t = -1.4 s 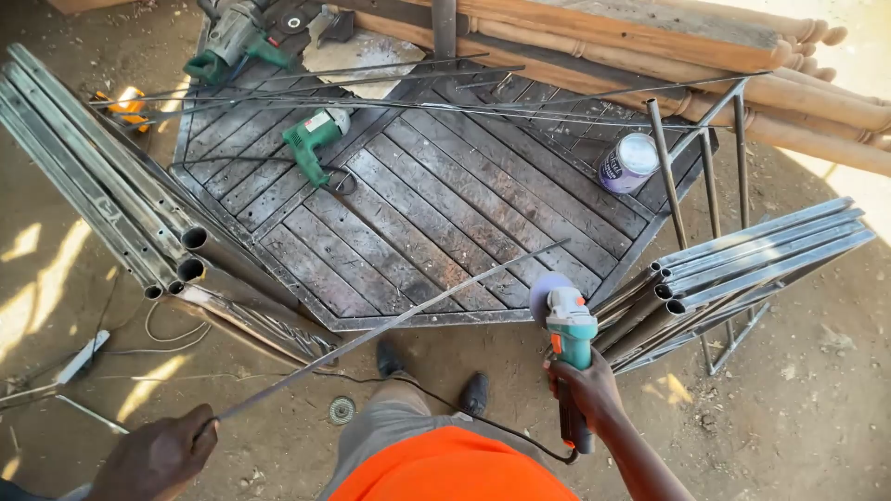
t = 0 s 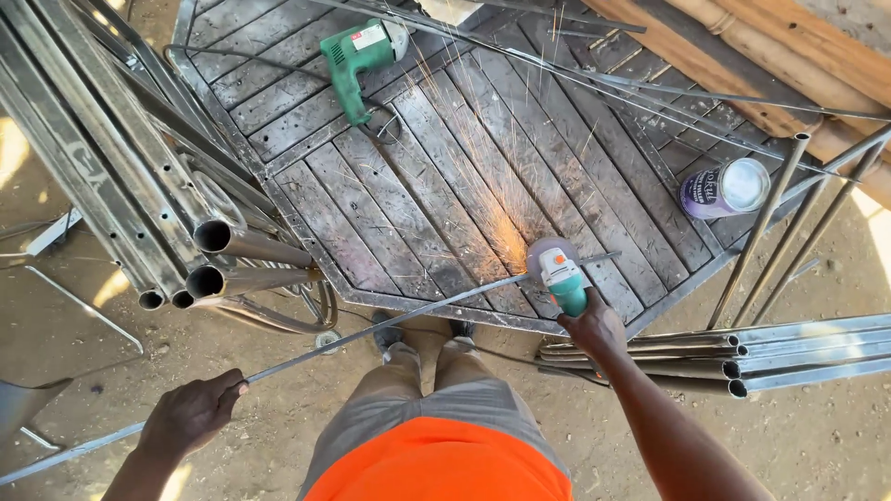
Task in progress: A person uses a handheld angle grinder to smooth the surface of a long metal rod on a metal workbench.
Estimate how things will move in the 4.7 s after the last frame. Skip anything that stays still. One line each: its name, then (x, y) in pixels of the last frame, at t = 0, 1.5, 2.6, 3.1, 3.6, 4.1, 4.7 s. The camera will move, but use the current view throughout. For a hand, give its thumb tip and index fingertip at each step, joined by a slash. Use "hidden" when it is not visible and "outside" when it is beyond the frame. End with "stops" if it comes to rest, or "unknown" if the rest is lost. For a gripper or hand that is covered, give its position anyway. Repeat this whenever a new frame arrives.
teal angle grinder: (562, 281) (418, 341) (612, 268) (630, 264) (572, 300) (565, 307) (576, 306)
long thin metal rod: (327, 348) (282, 366) (334, 355) (352, 347) (376, 338) (389, 337) (395, 336)
left hand: (238, 387)/(235, 394) (238, 386)/(236, 396) (236, 407)/(226, 419) (233, 410)/(236, 413) (250, 410)/(246, 414) (256, 415)/(254, 420) (260, 413)/(255, 429)
right hand: (560, 317)/(581, 300) (433, 377)/(439, 326) (595, 295)/(623, 293) (610, 292)/(635, 289) (553, 324)/(571, 313) (546, 334)/(555, 320) (555, 331)/(562, 325)

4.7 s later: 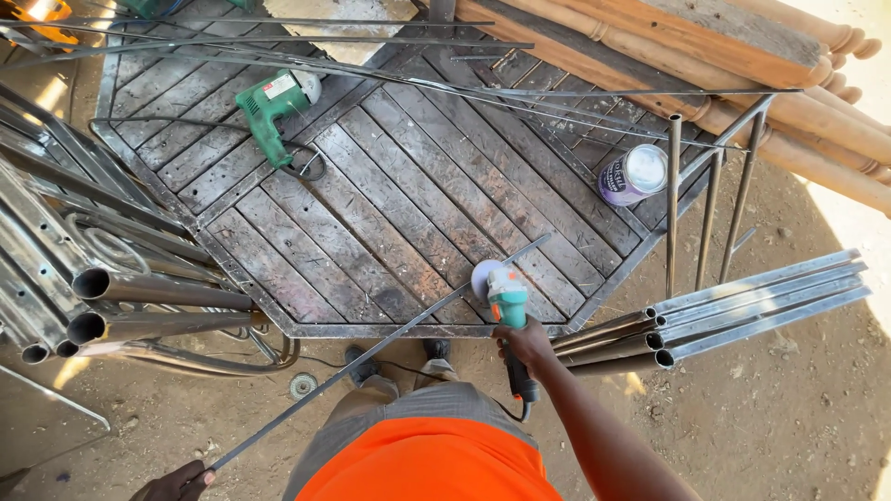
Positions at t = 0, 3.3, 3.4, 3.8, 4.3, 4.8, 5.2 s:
teal angle grinder: (510, 306) (481, 324) (464, 334) (493, 318) (425, 381) (437, 373) (488, 336)
long thin metal rod: (351, 366) hidden hidden (344, 398) (335, 406) (343, 404) (350, 403)
right hand: (493, 333)/(501, 327) (469, 357)/(479, 349) (456, 368)/(467, 359) (474, 346)/(483, 344) (417, 417)/(427, 400) (428, 409)/(441, 385) (471, 369)/(478, 363)

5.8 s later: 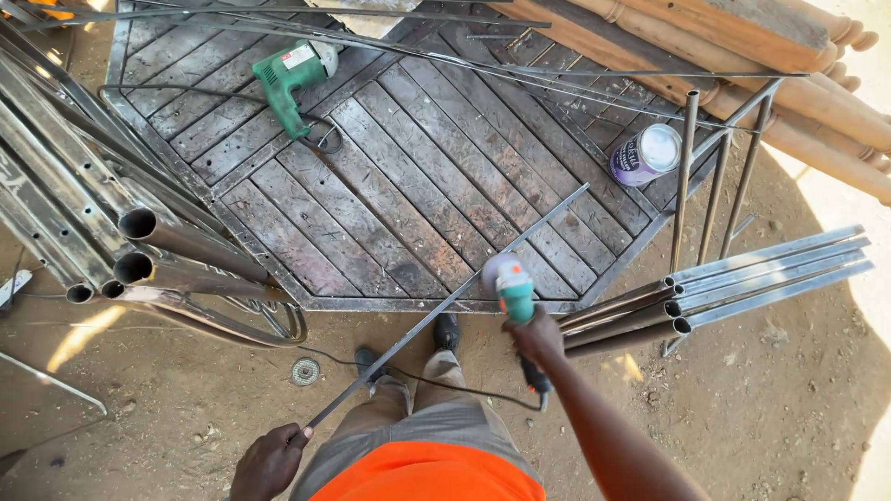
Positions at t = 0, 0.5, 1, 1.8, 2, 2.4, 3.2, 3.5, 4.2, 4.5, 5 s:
teal angle grinder: (515, 299) (523, 268) (499, 284) (437, 320) (449, 314) (407, 344) (430, 335) (397, 363) (432, 333) (449, 317) (445, 309)
long thin metal rod: (379, 365) (374, 366) (371, 367) (334, 390) (331, 392) (325, 396) (328, 391) stops
left hand: (310, 426)/(298, 455) (310, 423)/(296, 451) (309, 422)/(301, 448) (307, 411)/(298, 435) (307, 412)/(300, 432) (306, 409)/(305, 430) (309, 404)/(310, 423) (316, 403)/(314, 421) (325, 408)/(323, 423) stops
right hand: (503, 326)/(522, 315) (523, 305)/(541, 287) (507, 317)/(522, 285) (449, 356)/(458, 317) (459, 352)/(471, 319) (425, 381)/(431, 348) (439, 378)/(450, 344) (418, 399)/(422, 355) (442, 376)/(457, 342) (453, 358)/(470, 322) (454, 350)/(469, 314)

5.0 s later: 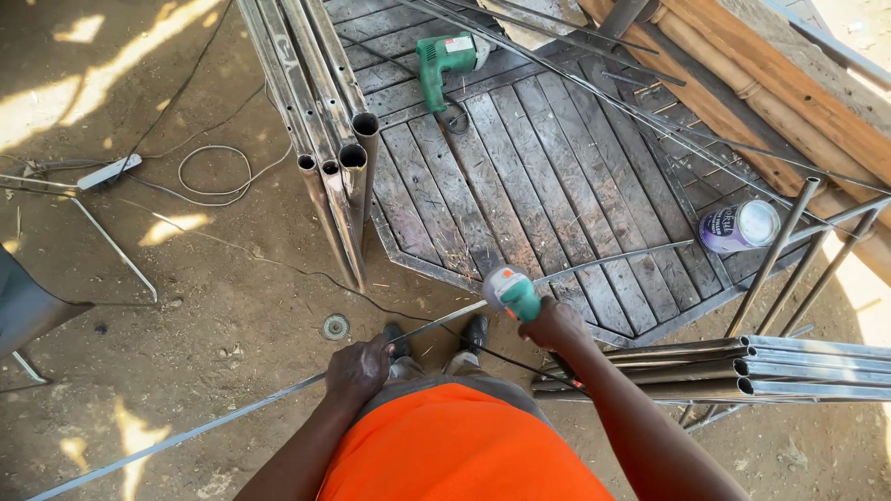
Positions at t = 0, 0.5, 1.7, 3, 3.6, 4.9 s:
teal angle grinder: (518, 299) (468, 313) (548, 300) (500, 290) (512, 284) (526, 300)
left hand: (388, 348)/(381, 358) (395, 341)/(388, 351) (401, 347)/(386, 368) (379, 345)/(368, 346) (377, 345)/(372, 341) (396, 340)/(384, 350)
right hand: (517, 337)/(536, 312) (475, 353)/(491, 321) (544, 341)/(562, 320) (512, 329)/(523, 305) (515, 320)/(535, 299) (522, 339)/(541, 318)

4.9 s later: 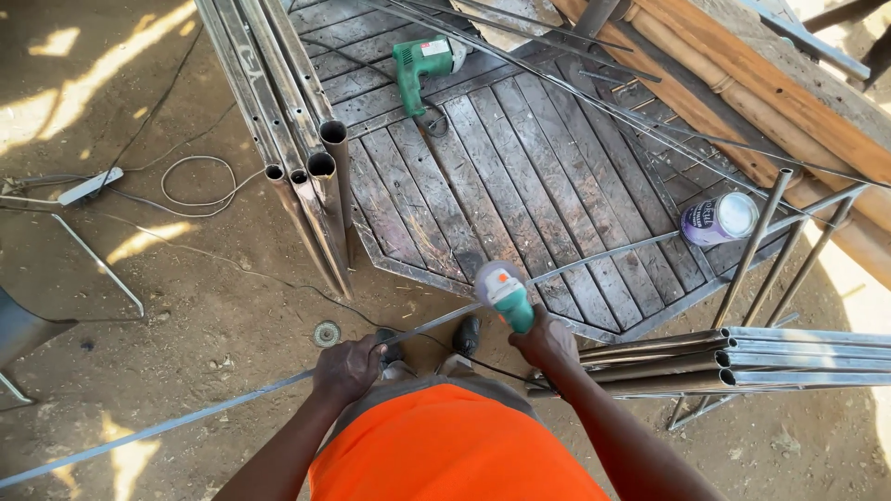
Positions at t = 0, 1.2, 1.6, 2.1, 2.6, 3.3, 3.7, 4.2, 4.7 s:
teal angle grinder: (510, 301) (599, 281) (604, 305) (628, 311) (628, 313) (643, 311) (622, 297) (590, 293) (592, 292)
long thin metal rod: (394, 340) (431, 321) (466, 292) (497, 272) (507, 274) (510, 256) (468, 270) (445, 287) (427, 310)
left hand: (380, 346)/(369, 356) (382, 347)/(368, 365) (423, 313)/(411, 327) (481, 281)/(471, 291) (496, 283)/(483, 291) (506, 264)/(502, 255) (418, 289)/(396, 278) (354, 319)/(340, 325) (365, 339)/(351, 355)
right hand: (507, 340)/(526, 318) (579, 309)/(600, 304) (588, 333)/(601, 326) (611, 339)/(620, 331) (612, 338)/(621, 331) (620, 333)/(630, 333) (605, 326)/(613, 325) (570, 324)/(584, 319) (569, 320)/(589, 317)

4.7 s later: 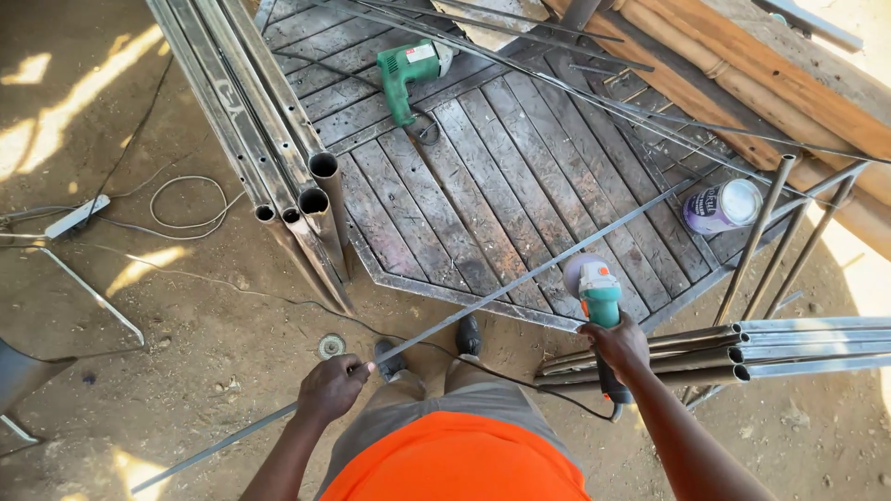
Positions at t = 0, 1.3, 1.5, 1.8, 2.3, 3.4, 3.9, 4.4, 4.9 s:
teal angle grinder: (600, 299) (511, 308) (492, 325) (470, 347) (474, 344) (549, 282) (458, 353) (548, 299) (492, 322)
long thin metal rod: (434, 330) (446, 342) (440, 346) (436, 347) (433, 348) (448, 341) (464, 325) (450, 333) (434, 339)
left hand: (373, 365)/(360, 382) (379, 387)/(376, 402) (377, 386)/(375, 400) (375, 384)/(372, 399) (375, 385)/(372, 398) (377, 390)/(374, 405) (373, 382)/(370, 393) stops
right hand: (579, 329)/(599, 324) (517, 349)/(528, 323) (502, 368)/(512, 337) (486, 391)/(493, 358) (486, 386)/(499, 357) (550, 323)/(565, 294) (476, 390)/(481, 351) (547, 342)/(562, 320) (509, 363)/(519, 329)

